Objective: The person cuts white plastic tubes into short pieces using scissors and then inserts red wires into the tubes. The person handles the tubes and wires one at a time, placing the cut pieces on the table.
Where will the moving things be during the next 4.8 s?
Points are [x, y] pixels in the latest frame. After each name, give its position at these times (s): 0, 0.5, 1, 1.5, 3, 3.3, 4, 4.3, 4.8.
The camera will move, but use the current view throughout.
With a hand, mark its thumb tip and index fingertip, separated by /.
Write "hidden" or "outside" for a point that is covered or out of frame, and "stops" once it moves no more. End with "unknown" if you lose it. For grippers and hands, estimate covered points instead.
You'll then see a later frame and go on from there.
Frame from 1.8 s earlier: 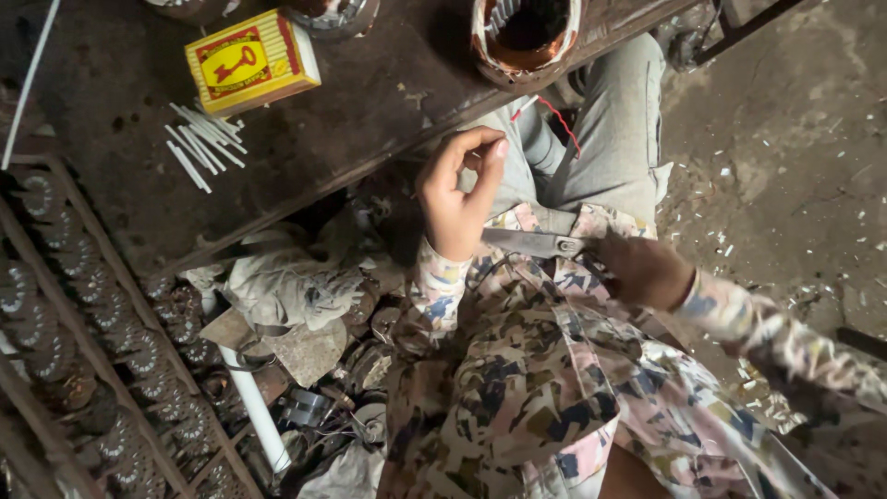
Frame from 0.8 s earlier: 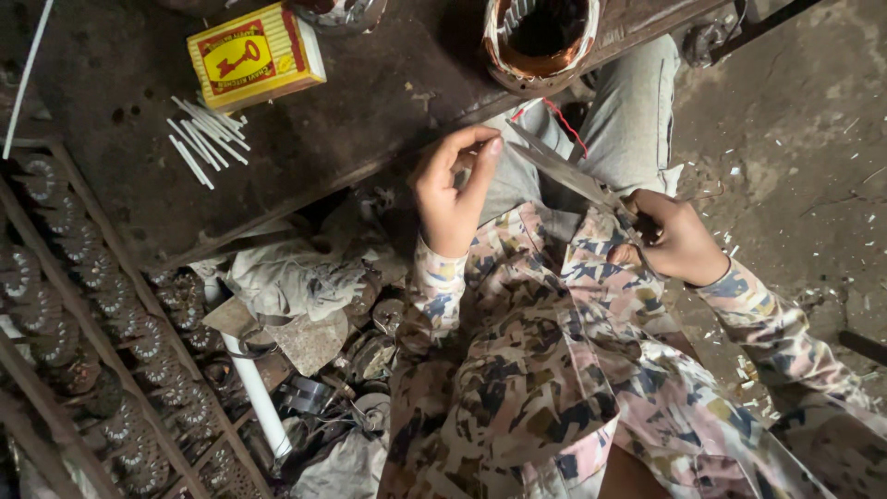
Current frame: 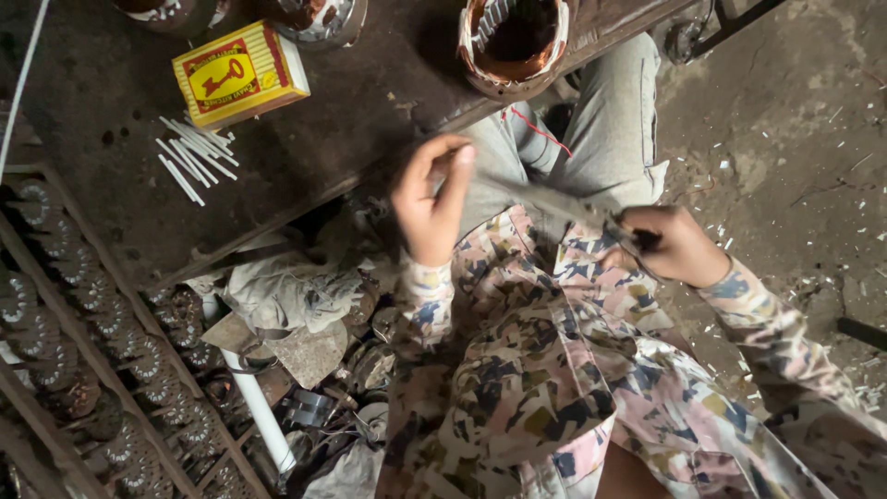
metal scissors: [589, 215] [550, 257] [534, 260] stops
short white tube: hidden hidden hidden [534, 138] [513, 107] stops
red wire: [538, 130] [539, 129] [537, 127] [516, 121] hidden hidden hidden hidden hidden
short white tube: hidden hidden hidden hidden hidden [191, 153] [353, 193] [408, 179] [415, 184]
left hand: [465, 153]/[462, 137] [500, 129]/[490, 111] [484, 151]/[481, 131] [496, 127]/[513, 111] [262, 216]/[249, 211] [201, 160]/[174, 158] [364, 207]/[350, 192] [419, 192]/[406, 167] [428, 195]/[412, 175]
right hand: [618, 257]/[625, 237] [600, 268]/[575, 244] [507, 129]/[524, 104] [550, 156]/[558, 148] unknown

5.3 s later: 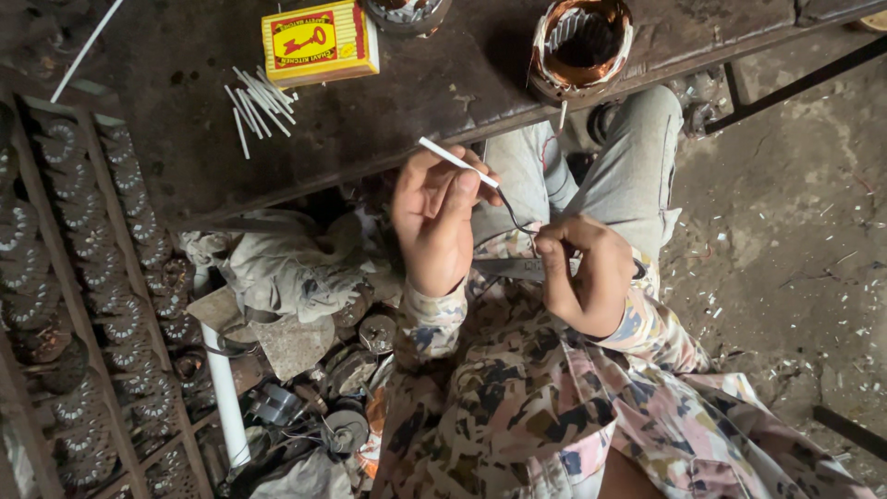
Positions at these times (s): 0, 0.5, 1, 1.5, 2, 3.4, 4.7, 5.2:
short white tube: [459, 162] [495, 176] [503, 185] [511, 187] [543, 207] hidden [573, 234] [595, 236]
black wire: [513, 213] [542, 196] [551, 201] [552, 202] hidden hidden [553, 233] [566, 235]
left hand: [465, 178]/[458, 152] [503, 189]/[497, 168] [516, 194]/[508, 178] [525, 199]/[509, 177] [551, 226]/[537, 203] [654, 487]/[646, 492] [552, 230]/[551, 212] [560, 237]/[557, 219]
right hand: [547, 233]/[559, 226] [559, 205]/[560, 207] [568, 203]/[557, 221] [567, 209]/[564, 212] [585, 221]/[573, 183] [634, 393]/[625, 381] [565, 252]/[562, 228] [577, 250]/[579, 238]

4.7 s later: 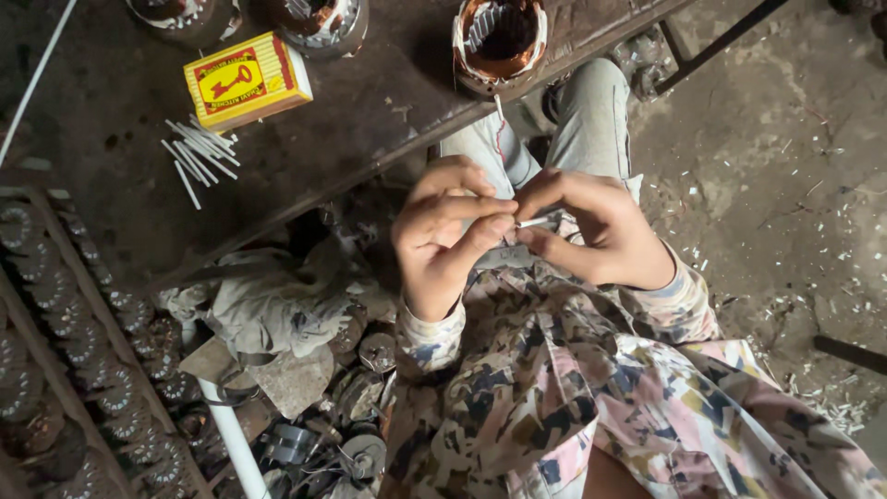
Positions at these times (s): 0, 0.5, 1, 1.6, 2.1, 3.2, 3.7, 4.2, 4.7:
short white tube: [535, 222] [558, 220] [578, 218] [571, 219] hidden hidden hidden hidden hidden
black wire: [516, 225] [530, 224] [532, 224] [517, 213] [484, 149] [470, 144] [461, 138] stops
left hand: [513, 223]/[507, 205] [524, 227]/[516, 211] [516, 227]/[513, 217] [476, 204]/[469, 191] [475, 158]/[465, 146] [463, 158]/[458, 147] [458, 150]/[444, 143] [465, 156]/[462, 146] [445, 140]/[436, 127]
right hand: [531, 241]/[525, 218] [545, 236]/[544, 223] [543, 238]/[547, 226] [539, 224]/[542, 221] [499, 158]/[504, 149] [483, 150]/[484, 137] [473, 145]/[470, 131] stops

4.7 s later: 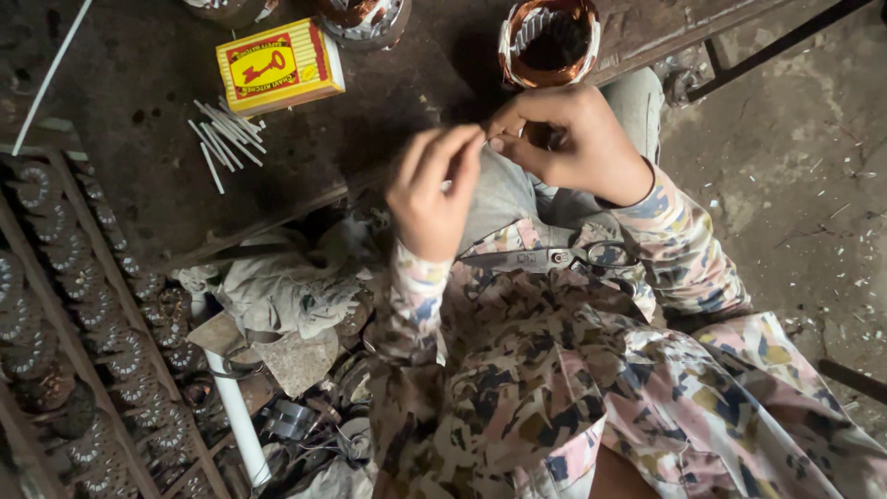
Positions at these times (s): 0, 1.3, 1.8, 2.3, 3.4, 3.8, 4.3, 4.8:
left hand: [475, 141]/[468, 127] [502, 159]/[491, 150] [499, 169]/[488, 159] [494, 161]/[485, 153] [505, 164]/[498, 158] [496, 151]/[490, 141] [506, 164]/[498, 157] [503, 169]/[495, 161]

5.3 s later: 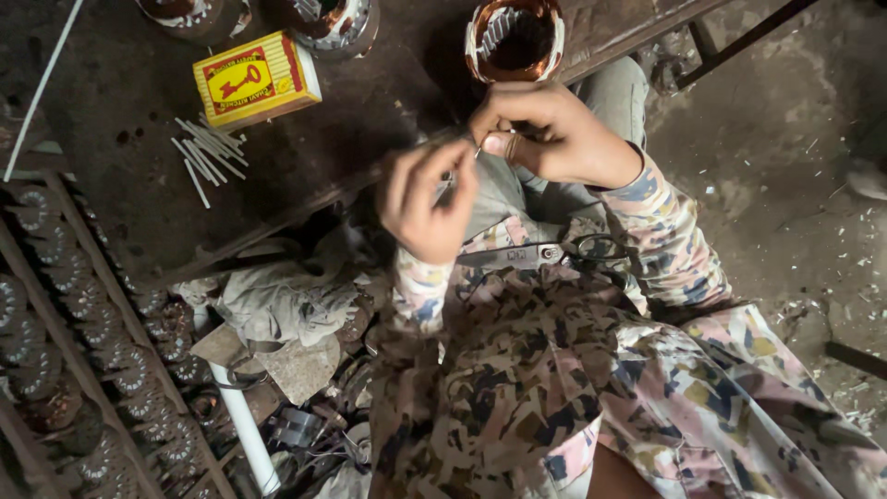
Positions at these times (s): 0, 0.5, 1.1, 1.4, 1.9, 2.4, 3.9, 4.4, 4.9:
metal scissors: [549, 254] [549, 254] [549, 254] [549, 254] [549, 254] [550, 252] [519, 178] [539, 223] [543, 257]
black wire: [477, 150] [477, 151] [481, 151] [476, 152] [489, 133] [470, 131] [464, 137] [474, 128] [486, 118]
left hand: [467, 158]/[459, 149] [470, 150]/[457, 143] [487, 166]/[477, 160] [471, 156]/[459, 143] [467, 151]/[461, 142] [457, 149]/[449, 139] [453, 169]/[442, 159] [379, 163]/[374, 150] [471, 118]/[465, 106]
right hand: [484, 144]/[483, 143] [484, 144]/[484, 144] [485, 145]/[487, 143] [484, 144]/[484, 144] [521, 175]/[520, 136] [591, 289]/[585, 246] [536, 229]/[550, 193] [586, 240]/[580, 232] [574, 256]/[556, 229]

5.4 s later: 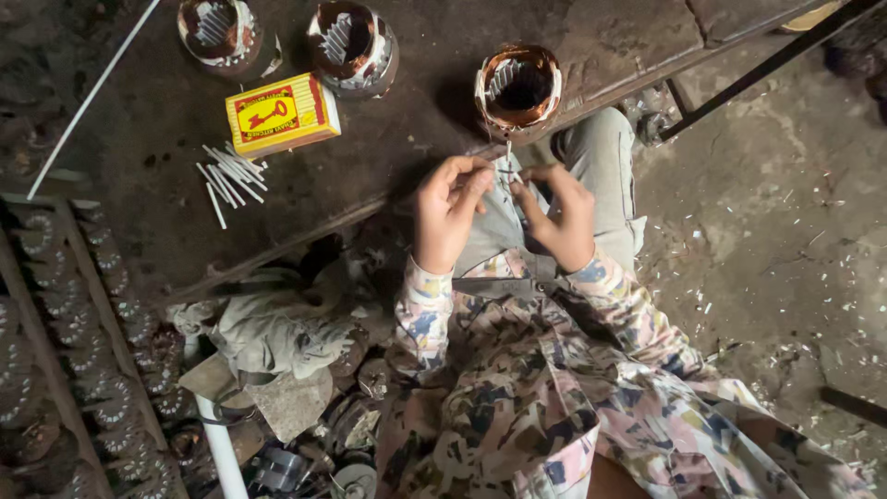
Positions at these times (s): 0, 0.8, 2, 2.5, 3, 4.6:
short white tube: [517, 176] [532, 179] [487, 151] stops
short white tube: hidden hidden [223, 190] [270, 237] [407, 251] [576, 283]
left hand: [488, 173]/[489, 168] [495, 171]/[496, 164] [225, 201]/[201, 193] [278, 237]/[270, 233] [417, 259]/[408, 249] [576, 305]/[584, 306]
right hand: [517, 185]/[528, 174] [557, 199]/[564, 202] [576, 198]/[578, 187] [689, 46]/[691, 34] outside unknown

